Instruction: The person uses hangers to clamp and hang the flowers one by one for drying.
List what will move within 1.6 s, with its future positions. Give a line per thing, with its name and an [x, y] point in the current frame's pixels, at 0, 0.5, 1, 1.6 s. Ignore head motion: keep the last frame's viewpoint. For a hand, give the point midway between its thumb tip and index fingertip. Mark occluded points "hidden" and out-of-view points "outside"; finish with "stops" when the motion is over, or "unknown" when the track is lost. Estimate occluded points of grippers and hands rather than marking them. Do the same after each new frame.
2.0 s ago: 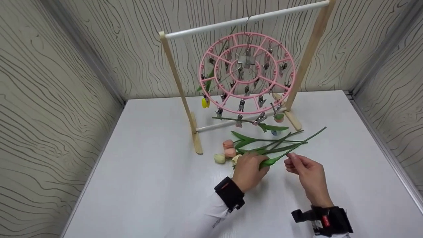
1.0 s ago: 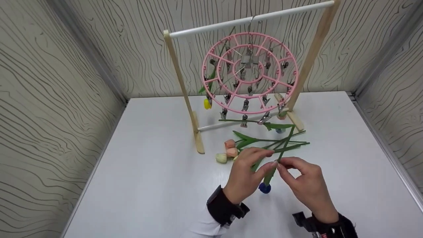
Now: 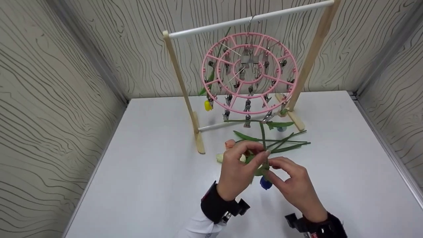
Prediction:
dark blue tulip: [266, 161] [264, 159] [262, 158] [258, 158]
left hand: [271, 157] [267, 158] [266, 158] [263, 159]
right hand: [269, 173] [271, 169] [311, 91] [291, 83]

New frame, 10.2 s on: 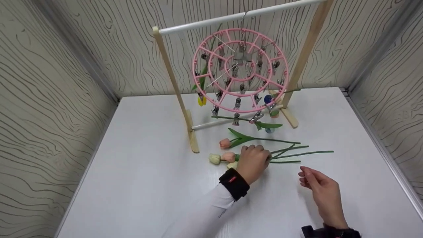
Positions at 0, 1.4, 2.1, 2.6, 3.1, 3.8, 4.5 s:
peach tulip: [271, 157] [261, 179] [246, 174] [231, 161] [233, 156] [239, 139] [247, 126]
left hand: [273, 163] [268, 185] [251, 175] [237, 163] [235, 158] [245, 143] [252, 128]
right hand: [308, 174] [262, 189] [259, 184] [263, 128] [257, 119] [264, 121] [268, 120]

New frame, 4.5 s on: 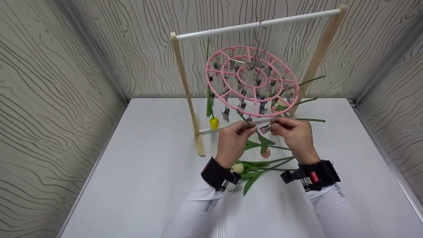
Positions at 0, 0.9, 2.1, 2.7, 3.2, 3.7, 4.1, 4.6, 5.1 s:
peach tulip: [256, 131] [259, 129] [261, 131] [256, 131] [244, 128] stops
left hand: [261, 133] [262, 130] [263, 135] [257, 137] [249, 140] [241, 162] [240, 178] [236, 190] [237, 199]
right hand: [277, 127] [273, 127] [283, 143] [290, 152] [293, 158] [299, 168] [301, 176] [305, 181] [304, 165]

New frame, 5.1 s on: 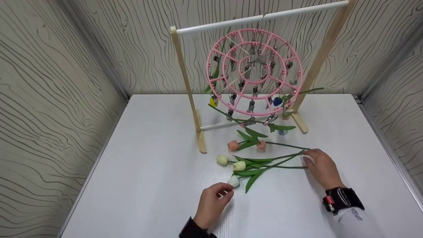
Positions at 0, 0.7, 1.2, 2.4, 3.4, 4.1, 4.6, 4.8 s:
cream tulip: [274, 159] [273, 159] [277, 158] [290, 171] [270, 162] [270, 170] stops
left hand: [238, 196] [242, 199] [247, 197] [285, 178] [272, 168] [278, 175] [276, 173] [272, 172]
right hand: [307, 162] [295, 162] [303, 162] [304, 175] [306, 183] [282, 189] [289, 187] [306, 161]

